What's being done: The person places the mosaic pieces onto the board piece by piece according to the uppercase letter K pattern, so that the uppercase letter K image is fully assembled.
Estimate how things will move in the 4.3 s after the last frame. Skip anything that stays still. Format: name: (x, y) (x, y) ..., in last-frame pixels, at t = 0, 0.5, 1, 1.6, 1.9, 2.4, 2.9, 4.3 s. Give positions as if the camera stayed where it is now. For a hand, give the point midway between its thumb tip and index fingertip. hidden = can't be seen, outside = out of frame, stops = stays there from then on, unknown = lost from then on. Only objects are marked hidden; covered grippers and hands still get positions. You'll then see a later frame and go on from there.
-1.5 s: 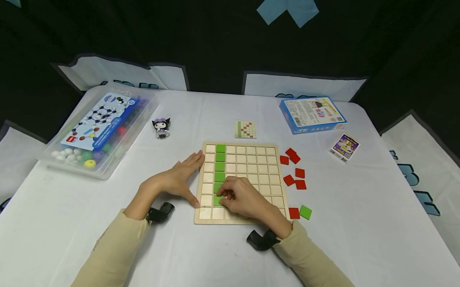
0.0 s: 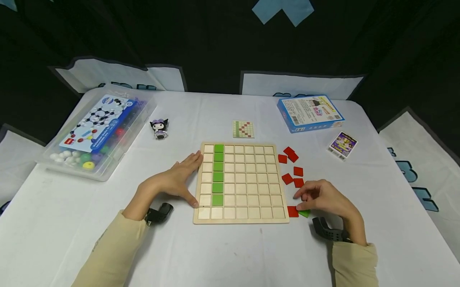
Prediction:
green square tile: (304, 212) (302, 192) (303, 188) (271, 182) (252, 185) (224, 203) (218, 212) (215, 213)
right hand: (290, 202) (298, 189) (294, 187) (264, 179) (245, 182) (218, 201) (213, 209) (211, 212)

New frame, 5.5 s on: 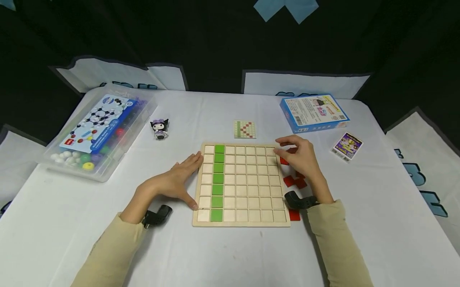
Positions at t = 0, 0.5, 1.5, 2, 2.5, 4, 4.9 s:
red square tile: hidden (292, 152) (289, 154) (286, 151) (260, 158) (230, 178) (230, 179)
right hand: (270, 146) (284, 152) (285, 153) (278, 152) (252, 158) (223, 176) (228, 174)

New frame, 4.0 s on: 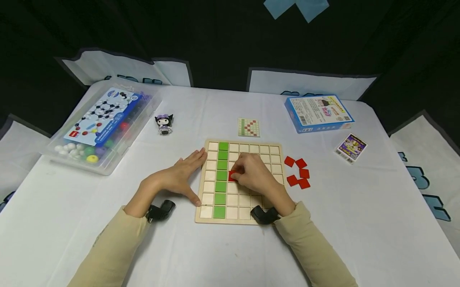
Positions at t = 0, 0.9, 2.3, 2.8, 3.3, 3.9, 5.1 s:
red square tile: (301, 163) (301, 163) (302, 164) (304, 162) (306, 156) (301, 155) (264, 159)
right hand: (227, 174) (232, 172) (294, 164) (295, 164) (295, 156) (292, 152) (258, 155)

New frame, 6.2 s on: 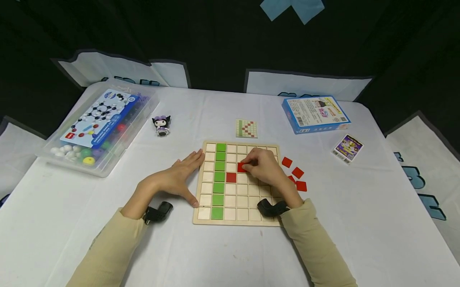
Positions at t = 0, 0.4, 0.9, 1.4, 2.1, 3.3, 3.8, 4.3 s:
red square tile: (287, 162) (287, 162) (287, 162) (287, 162) (287, 162) (272, 151) (256, 154) (253, 158)
right hand: (237, 165) (239, 166) (253, 155) (272, 153) (280, 161) (265, 147) (251, 151) (247, 155)

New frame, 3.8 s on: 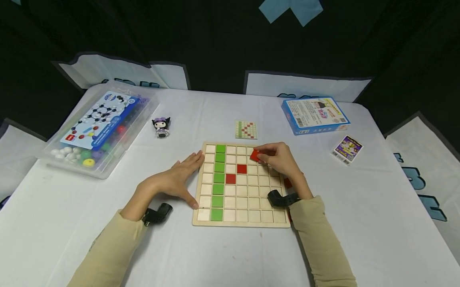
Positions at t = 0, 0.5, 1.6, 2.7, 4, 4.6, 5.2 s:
red square tile: (298, 174) (298, 174) (298, 174) hidden (301, 157) (297, 154) (280, 148)
right hand: (251, 152) (247, 156) (246, 158) (256, 154) (296, 158) (292, 155) (275, 145)

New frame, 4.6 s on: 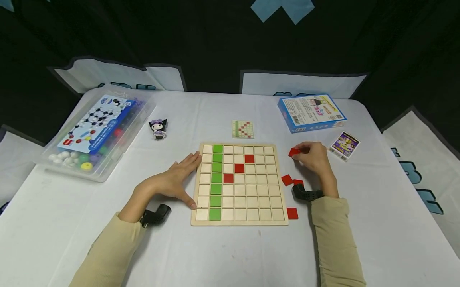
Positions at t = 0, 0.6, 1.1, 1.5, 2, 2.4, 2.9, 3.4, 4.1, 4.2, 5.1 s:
red square tile: (294, 152) (276, 147) (266, 148) (261, 149) stops
red square tile: (287, 180) (287, 180) (287, 180) (287, 180) (287, 180) (287, 180) (287, 180) (287, 180) (288, 168) (289, 166) (281, 159)
right hand: (289, 153) (272, 144) (262, 145) (256, 145) (253, 147) (255, 148) (258, 149) (283, 172) (284, 171) (284, 170) (275, 158)

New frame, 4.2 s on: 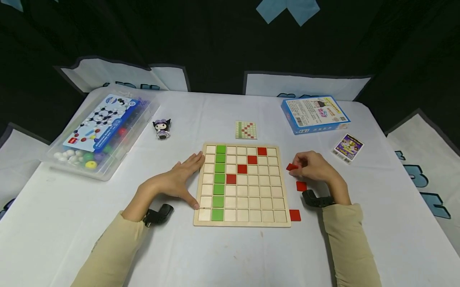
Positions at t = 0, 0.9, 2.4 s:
red square tile: (292, 167) (284, 160) (242, 190)
right hand: (287, 171) (278, 159) (238, 190)

